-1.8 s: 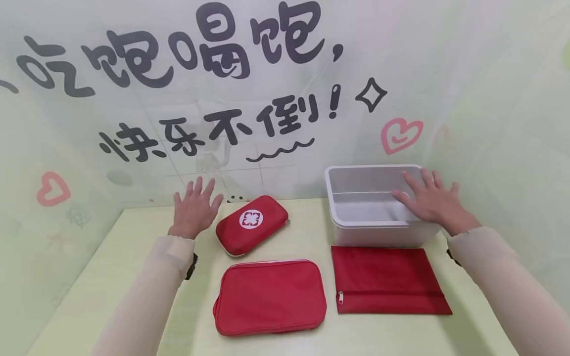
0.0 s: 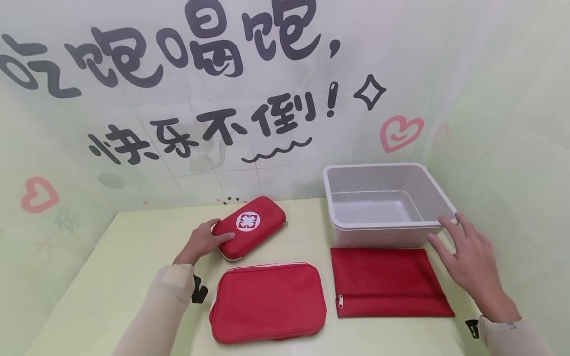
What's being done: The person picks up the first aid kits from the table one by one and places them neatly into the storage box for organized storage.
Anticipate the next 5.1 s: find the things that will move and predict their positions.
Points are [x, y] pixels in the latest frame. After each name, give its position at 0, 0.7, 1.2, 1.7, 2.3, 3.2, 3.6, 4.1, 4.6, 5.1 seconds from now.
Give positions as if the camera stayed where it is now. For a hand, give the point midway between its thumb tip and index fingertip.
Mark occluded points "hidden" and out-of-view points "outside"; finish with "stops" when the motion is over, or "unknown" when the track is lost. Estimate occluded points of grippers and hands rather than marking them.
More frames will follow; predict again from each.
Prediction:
red hard first aid case with white emblem: [249, 226] [252, 225] [254, 222] [257, 214] [264, 204] [290, 183] [312, 182] [330, 185] [349, 189] [361, 192]
left hand: [219, 228] [221, 224] [220, 215] [220, 206] [225, 195] [248, 173] [269, 169] [291, 169] [311, 171] [325, 172]

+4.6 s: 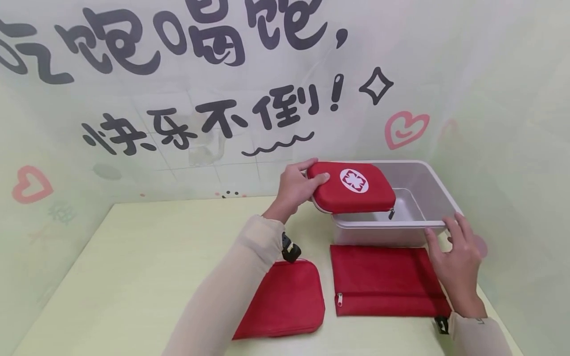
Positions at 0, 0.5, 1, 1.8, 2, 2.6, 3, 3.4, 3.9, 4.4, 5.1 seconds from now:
red hard first aid case with white emblem: [352, 186] [364, 189] [371, 192] [369, 202] [371, 209] stops
left hand: [314, 167] [328, 169] [338, 169] [348, 181] [353, 179] [354, 176] [333, 172] [309, 172] [285, 179] [266, 191] [242, 207]

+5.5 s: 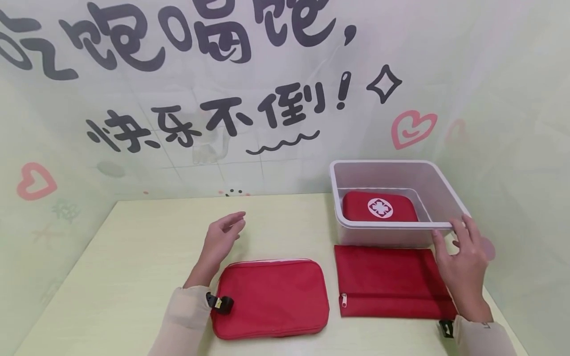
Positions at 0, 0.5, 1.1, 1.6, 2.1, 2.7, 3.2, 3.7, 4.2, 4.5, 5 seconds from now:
red rounded soft pouch: [272, 299] [272, 299] [272, 299] [269, 304] [270, 306] [273, 303] [270, 291] [269, 271] [265, 260] [263, 252] [272, 237]
left hand: [236, 217] [228, 230] [231, 249] [234, 268] [234, 268] [234, 261] [233, 257] [228, 250] [220, 241] [215, 232] [215, 215]

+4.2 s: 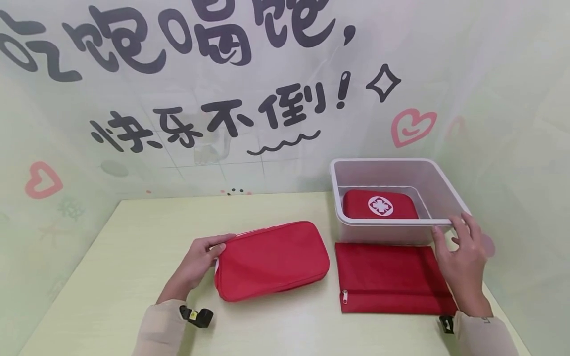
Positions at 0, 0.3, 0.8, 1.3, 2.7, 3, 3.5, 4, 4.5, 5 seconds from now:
red rounded soft pouch: [273, 260] [270, 250] [272, 229] [286, 212] [340, 186] [348, 185] [361, 184] [374, 185] [375, 189] [376, 193]
left hand: [222, 241] [218, 233] [217, 216] [228, 197] [281, 163] [292, 160] [306, 155] [321, 156] [328, 158] [334, 161]

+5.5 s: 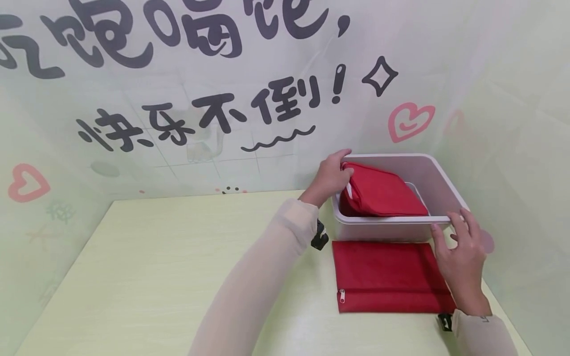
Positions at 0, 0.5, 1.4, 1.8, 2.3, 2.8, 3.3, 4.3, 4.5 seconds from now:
left hand: [344, 158] [342, 149] [315, 161] [303, 175] [304, 198] [311, 215] [321, 231] [339, 258] [338, 257]

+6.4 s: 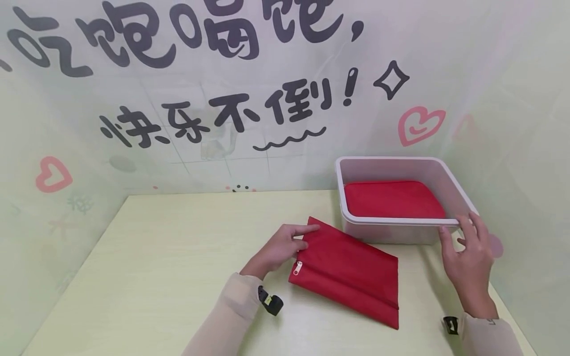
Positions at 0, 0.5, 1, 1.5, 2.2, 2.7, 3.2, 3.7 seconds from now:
flat red zipper pouch: [347, 271] [327, 259] [303, 246] [285, 222] [273, 192] [282, 166] [300, 155] [328, 150]
left hand: [306, 236] [291, 224] [270, 208] [250, 187] [228, 158] [231, 136] [250, 127] [279, 121]

